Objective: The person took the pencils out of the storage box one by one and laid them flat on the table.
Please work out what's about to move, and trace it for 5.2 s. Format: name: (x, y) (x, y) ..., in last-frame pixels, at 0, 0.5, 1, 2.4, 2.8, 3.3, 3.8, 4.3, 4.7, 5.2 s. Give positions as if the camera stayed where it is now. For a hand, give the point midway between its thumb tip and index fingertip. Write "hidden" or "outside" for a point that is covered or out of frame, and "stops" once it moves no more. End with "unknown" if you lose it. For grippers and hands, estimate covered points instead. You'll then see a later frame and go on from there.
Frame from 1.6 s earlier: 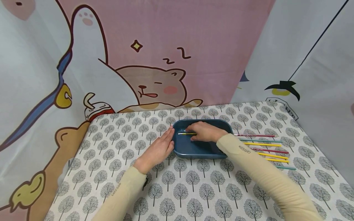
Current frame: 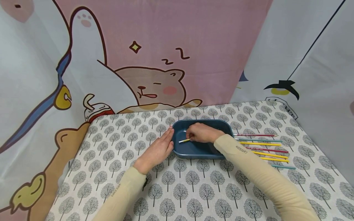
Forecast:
yellow pencil with white eraser: (196, 138) (197, 137) (197, 133) (213, 127) (220, 131) (231, 136) (238, 141) (246, 147) (252, 152) (258, 157)
right hand: (193, 140) (193, 138) (193, 134) (210, 128) (216, 132) (227, 137) (234, 142) (242, 148) (247, 153) (255, 157)

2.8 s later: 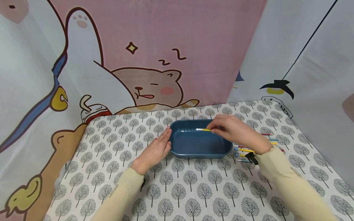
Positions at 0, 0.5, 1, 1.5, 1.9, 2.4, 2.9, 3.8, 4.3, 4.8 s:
yellow pencil with white eraser: (217, 131) (228, 136) (235, 140) (242, 146) (248, 151) (254, 155) (257, 162) (260, 166) stops
right hand: (213, 132) (224, 136) (231, 141) (239, 147) (244, 152) (251, 156) (253, 163) (256, 167) stops

